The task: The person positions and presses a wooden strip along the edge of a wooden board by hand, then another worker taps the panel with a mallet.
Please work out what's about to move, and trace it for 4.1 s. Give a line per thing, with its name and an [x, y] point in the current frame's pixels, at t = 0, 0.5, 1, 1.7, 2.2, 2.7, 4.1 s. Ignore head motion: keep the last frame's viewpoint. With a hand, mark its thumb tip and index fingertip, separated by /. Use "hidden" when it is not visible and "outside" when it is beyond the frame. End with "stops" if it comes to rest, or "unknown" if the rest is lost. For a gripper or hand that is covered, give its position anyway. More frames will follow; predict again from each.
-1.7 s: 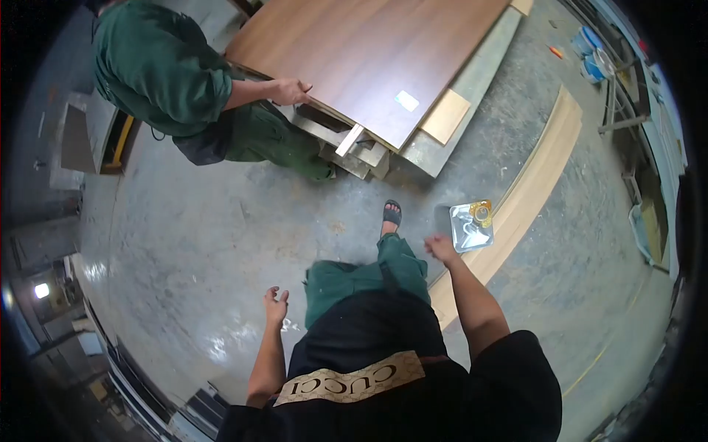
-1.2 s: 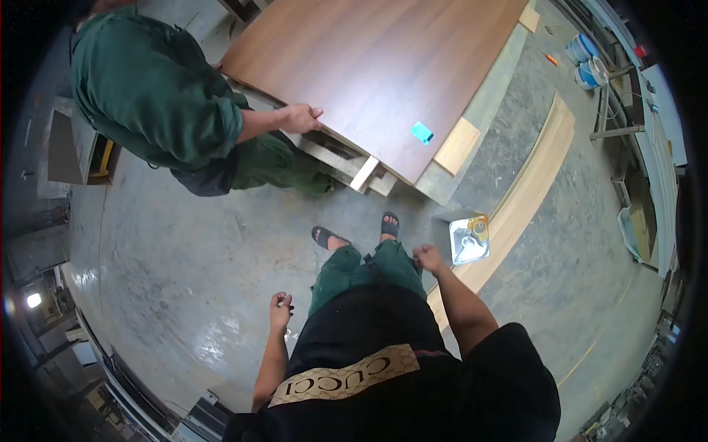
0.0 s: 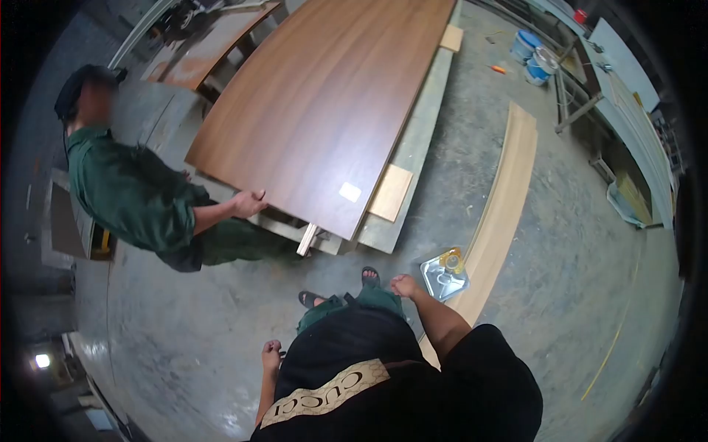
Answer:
left hand: [277, 340]/[278, 341] [281, 333]/[281, 333] [268, 343]/[270, 343] [250, 341]/[252, 342] [293, 359]/[290, 354] [305, 355]/[302, 353] [284, 276]/[286, 274]
right hand: [388, 283]/[389, 284] [390, 287]/[393, 292] [381, 297]/[382, 301] [372, 313]/[373, 316] [384, 229]/[378, 209] [371, 217]/[354, 196] [352, 220]/[346, 192]

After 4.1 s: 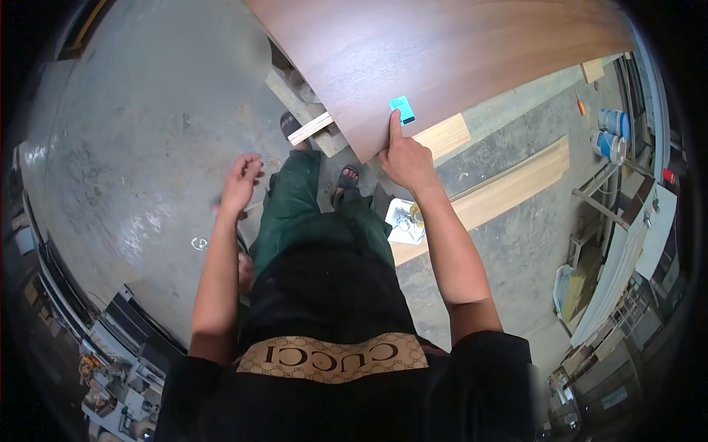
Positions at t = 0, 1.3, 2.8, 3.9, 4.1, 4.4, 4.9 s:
left hand: [257, 162]/[260, 157] [327, 111]/[320, 131] [327, 111]/[321, 129] [327, 111]/[322, 128] [328, 112]/[322, 129] [327, 113]/[321, 127] [327, 111]/[322, 118]

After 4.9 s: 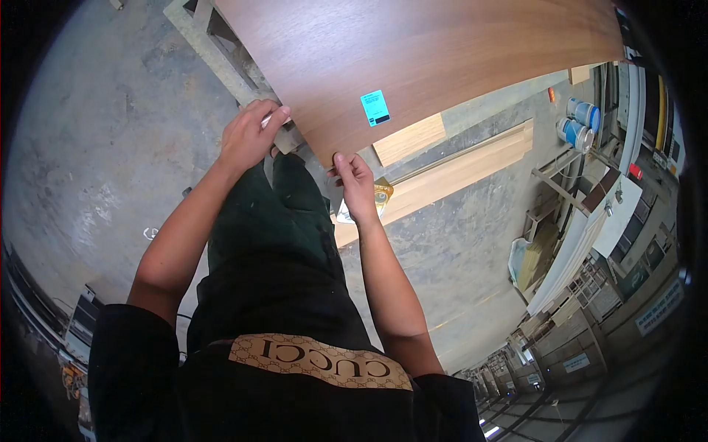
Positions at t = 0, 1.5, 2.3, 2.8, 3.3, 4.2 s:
large brown wood-grain laminate sheet: [415, 46] outside outside outside outside [522, 14]
left hand: [285, 110]/[278, 116] [101, 111]/[99, 120] [101, 91]/[105, 91] [127, 83]/[129, 81] [312, 201]/[363, 193] [326, 165]/[345, 169]
right hand: [340, 156]/[336, 168] [228, 204]/[223, 207] [212, 175]/[211, 177] [240, 176]/[236, 175] [263, 126]/[274, 119] [271, 109]/[284, 111]

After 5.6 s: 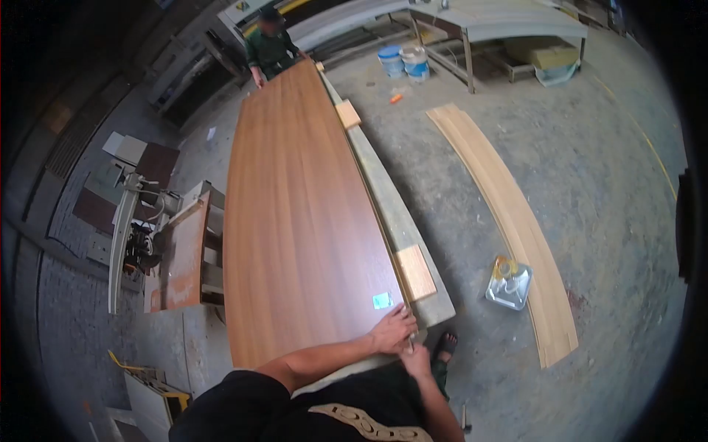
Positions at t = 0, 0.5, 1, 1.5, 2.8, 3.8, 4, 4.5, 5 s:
large brown wood-grain laminate sheet: [299, 204] [311, 211] [302, 208] stops
narrow pale wooden strip: [409, 344] [414, 341] [394, 357] stops
left hand: [406, 343]/[415, 328] [405, 340]/[418, 327] [405, 341]/[416, 328] [407, 345]/[411, 319] outside outside outside [222, 410]/[224, 410] [227, 404]/[229, 405]
right hand: [400, 350]/[404, 346] [408, 347]/[411, 344] [382, 359]/[392, 350] [478, 376]/[479, 380] [370, 432]/[377, 432] [247, 396]/[252, 397] [274, 399]/[280, 401] [255, 417]/[260, 417] outside

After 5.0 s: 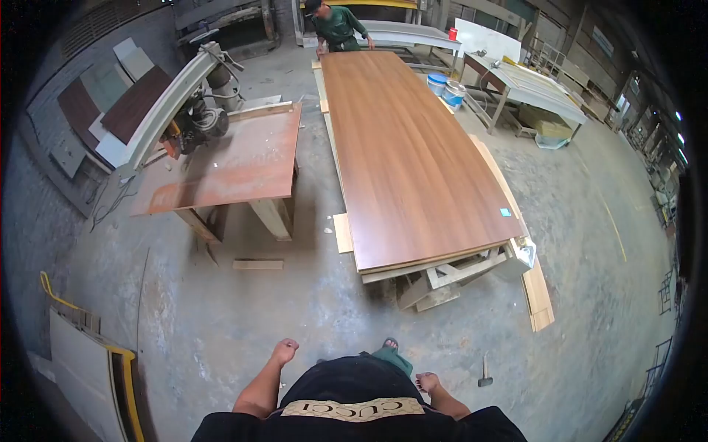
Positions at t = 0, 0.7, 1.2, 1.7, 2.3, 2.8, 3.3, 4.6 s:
left hand: [297, 345]/[296, 346] [336, 341]/[334, 343] [348, 335]/[349, 335] [338, 340]/[340, 340] [345, 335]/[344, 335] stops
right hand: [416, 374]/[415, 377] [441, 335]/[442, 339] [451, 347]/[450, 349] [441, 331]/[440, 332] [442, 343]/[443, 345] [441, 341]/[441, 345] [442, 341]/[442, 345] [439, 347]/[438, 346]

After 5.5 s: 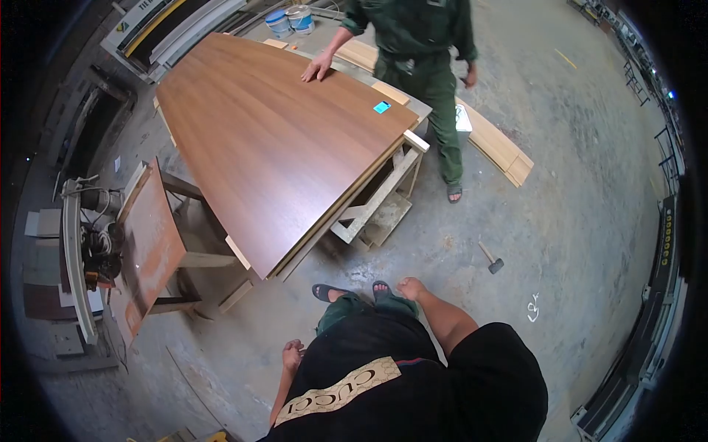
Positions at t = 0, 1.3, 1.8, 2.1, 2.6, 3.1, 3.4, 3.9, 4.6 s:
large brown wood-grain laminate sheet: [265, 138] [265, 138] [265, 138] [288, 178] [281, 176] [278, 171] [278, 171] [273, 168] [255, 148]
left hand: [298, 340]/[300, 340] [273, 323]/[278, 321] [246, 273]/[254, 272] [255, 265]/[266, 267] [246, 270]/[260, 269] [237, 270]/[256, 270] [238, 269]/[257, 269] [258, 272]/[262, 265] [260, 272]/[264, 268]
right hand: [396, 286]/[401, 291] [398, 291]/[399, 293] [343, 294]/[345, 296] [326, 296]/[329, 298] [350, 328]/[353, 329] [324, 306]/[327, 307] [337, 313]/[340, 315] [334, 311]/[336, 311] [342, 323]/[343, 324]

